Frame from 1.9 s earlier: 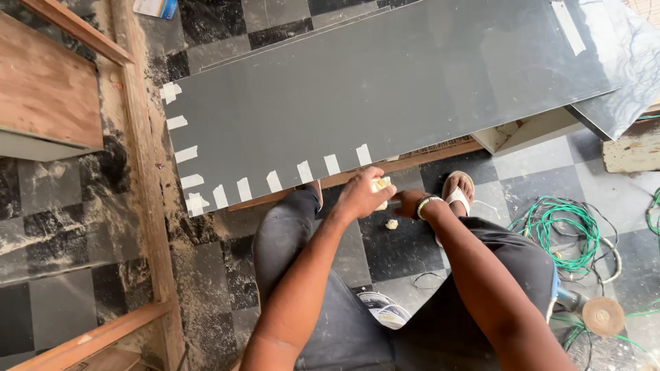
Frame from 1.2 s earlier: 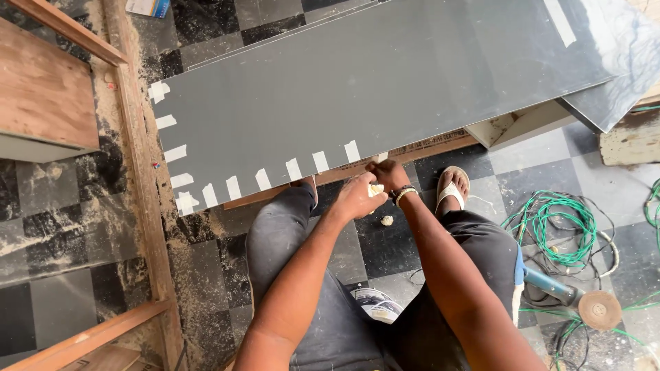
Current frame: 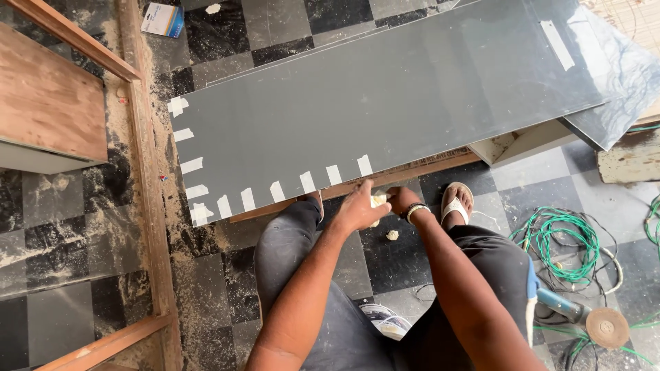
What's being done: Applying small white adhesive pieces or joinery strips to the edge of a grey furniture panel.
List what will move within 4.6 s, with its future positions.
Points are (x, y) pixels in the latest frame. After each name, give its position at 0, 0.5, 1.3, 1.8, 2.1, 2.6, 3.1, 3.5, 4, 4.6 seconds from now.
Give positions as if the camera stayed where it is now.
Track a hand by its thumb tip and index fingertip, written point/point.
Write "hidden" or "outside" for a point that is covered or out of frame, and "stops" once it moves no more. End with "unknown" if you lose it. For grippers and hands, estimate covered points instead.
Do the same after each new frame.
crumpled ball of masking tape: (378, 202) (391, 203) (384, 217) (385, 224) (392, 227) (399, 199) (377, 191) (341, 193) (343, 182) (336, 171)
strip of white masking tape: (398, 185) (411, 204) (403, 203) (408, 195) hidden hidden hidden hidden hidden hidden
left hand: (388, 207)/(369, 181) (406, 189)/(401, 176) (394, 200)/(394, 199) (394, 206)/(400, 207) (401, 203)/(403, 209) (395, 193)/(397, 176) (370, 170)/(375, 173) (314, 167)/(342, 176) (345, 176)/(333, 159) (346, 165)/(337, 160)
right hand: (389, 201)/(387, 194) (411, 216)/(414, 208) (409, 218)/(408, 200) (437, 178)/(431, 176) (395, 217)/(389, 192) (398, 194)/(396, 174) (405, 185)/(380, 188) (399, 182)/(399, 174) (392, 167)/(390, 157) (385, 169)/(382, 162)

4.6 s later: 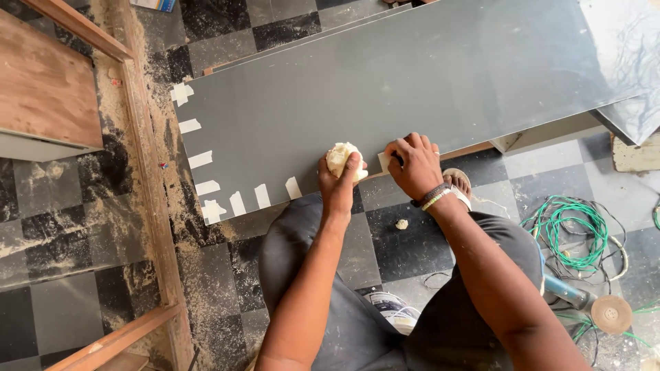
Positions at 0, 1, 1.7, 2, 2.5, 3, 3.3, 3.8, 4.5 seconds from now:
crumpled ball of masking tape: (343, 161) (341, 154) (343, 156) (347, 154) (368, 160) (379, 170) (382, 168) (382, 180) (325, 171)
strip of white masking tape: (384, 162) (385, 168) (379, 184) (388, 194) (412, 203) (414, 218) (421, 211) (412, 190) hidden
left hand: (354, 154)/(344, 149) (348, 147)/(346, 145) (352, 150)/(347, 146) (360, 157)/(345, 137) (378, 167)/(368, 145) (389, 170)/(380, 152) (399, 182)/(380, 152) (372, 166)/(385, 167) (322, 162)/(328, 156)
right hand: (394, 159)/(391, 152) (389, 162)/(392, 164) (382, 191)/(389, 200) (381, 208)/(393, 199) (388, 207)/(400, 208) (388, 213)/(396, 219) (392, 204)/(402, 209) (397, 180)/(403, 179) (382, 170)/(383, 160)

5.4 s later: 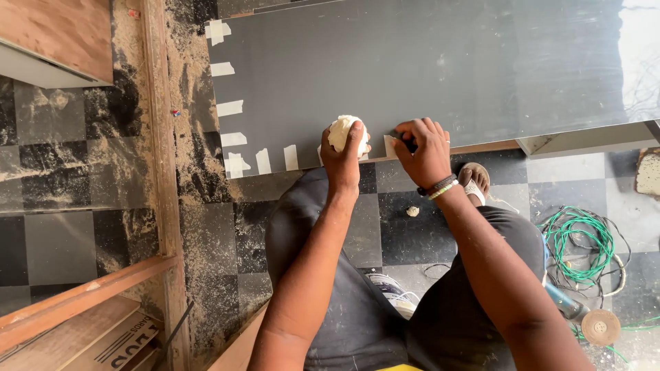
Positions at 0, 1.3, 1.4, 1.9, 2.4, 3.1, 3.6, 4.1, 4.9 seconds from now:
crumpled ball of masking tape: (346, 134) (361, 133) (362, 132) (412, 149) (422, 149) (360, 133) (328, 132) (340, 126) (328, 128)
strip of white masking tape: (392, 146) (385, 185) (384, 187) (458, 175) hidden hidden hidden hidden hidden
strip of white masking tape: (357, 149) (357, 149) (357, 149) (357, 149) (357, 149) (357, 149) (357, 149) (339, 139) (353, 149)
left hand: (358, 123)/(352, 121) (373, 125)/(362, 120) (368, 122)/(364, 119) (403, 133)/(410, 131) (442, 162)/(424, 129) (316, 132)/(364, 114) (316, 120)/(325, 117) (327, 112)/(339, 114) (318, 115)/(324, 113)
right hand: (395, 141)/(400, 133) (378, 181)/(383, 156) (379, 195)/(380, 187) (439, 175)/(441, 177) (430, 159)/(431, 168) (407, 170)/(413, 163) (369, 159)/(378, 132) (367, 163)/(374, 155) (371, 138)/(374, 140)

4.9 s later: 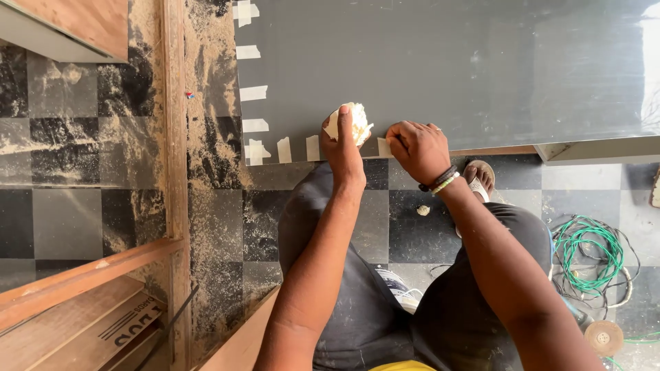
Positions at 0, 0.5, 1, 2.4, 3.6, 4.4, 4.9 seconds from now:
crumpled ball of masking tape: (350, 124) (352, 121) (354, 123) (421, 170) (336, 181) (396, 193) (397, 192)
long grey furniture panel: (459, 64) (459, 64) (459, 64) (459, 64) (487, 82) (542, 49) (520, 60)
strip of white masking tape: (385, 147) (383, 148) hidden (479, 191) hidden hidden hidden
strip of white masking tape: (359, 155) (359, 155) (359, 155) (359, 155) (359, 155) (359, 155) (442, 176)
left hand: (341, 109)/(346, 108) (347, 109)/(346, 108) (346, 108)/(347, 106) (434, 178)/(431, 153) (325, 160)/(330, 162) (391, 168)/(388, 178) (390, 169)/(385, 164)
right hand: (392, 137)/(395, 139) (385, 141)/(389, 141) (382, 189)/(380, 153) (458, 147)/(460, 126) (526, 111)/(531, 107) (427, 175)/(430, 149) (417, 175)/(423, 147)

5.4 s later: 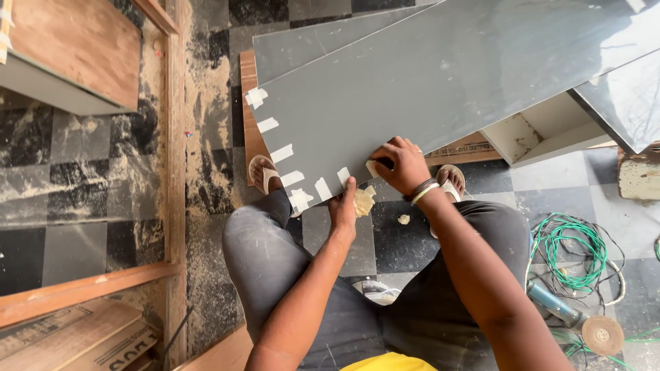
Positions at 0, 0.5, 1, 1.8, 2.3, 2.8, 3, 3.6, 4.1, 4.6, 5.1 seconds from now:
crumpled ball of masking tape: (362, 202) (362, 201) (360, 200) (334, 175) (357, 177) (368, 186) (382, 190) (326, 157) (306, 153) (314, 148) (317, 150)
strip of white masking tape: (371, 168) (379, 188) (370, 196) (348, 171) (361, 150) hidden hidden hidden hidden hidden hidden
left hand: (350, 180)/(350, 178) (351, 179)/(350, 177) (348, 178)/(355, 182) (328, 158)/(333, 154) (363, 173)/(362, 153) (383, 194)/(366, 149) (399, 216)/(375, 155) (343, 158)/(331, 144) (305, 143)/(301, 139) (311, 143)/(302, 135) (316, 144)/(303, 136)
right hand: (373, 168)/(375, 156) (388, 184)/(391, 183) (375, 207)/(376, 171) (370, 221)/(372, 205) (370, 168)/(378, 146) (373, 162)/(371, 151) (384, 157)/(379, 155) (380, 157)/(372, 166) (346, 187)/(347, 155) (347, 192)/(352, 168) (344, 187)/(348, 169)

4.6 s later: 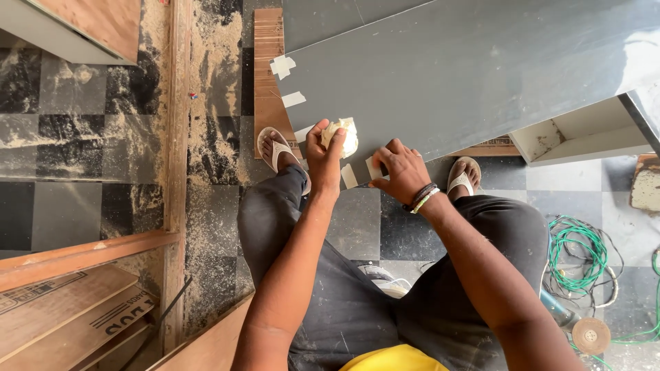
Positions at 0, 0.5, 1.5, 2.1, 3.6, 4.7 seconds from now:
crumpled ball of masking tape: (340, 137) (343, 139) (348, 142) (353, 139) (376, 162) (391, 169)
left hand: (339, 132)/(327, 121) (345, 134)/(329, 122) (349, 135)/(337, 126) (357, 133)/(347, 123) (382, 153)/(385, 146) (390, 166)/(396, 148)
right hand: (370, 187)/(378, 163) (369, 182)/(375, 163) (393, 182)/(393, 171) (375, 169)/(376, 171) (405, 173)/(393, 182) (404, 149)/(409, 133)

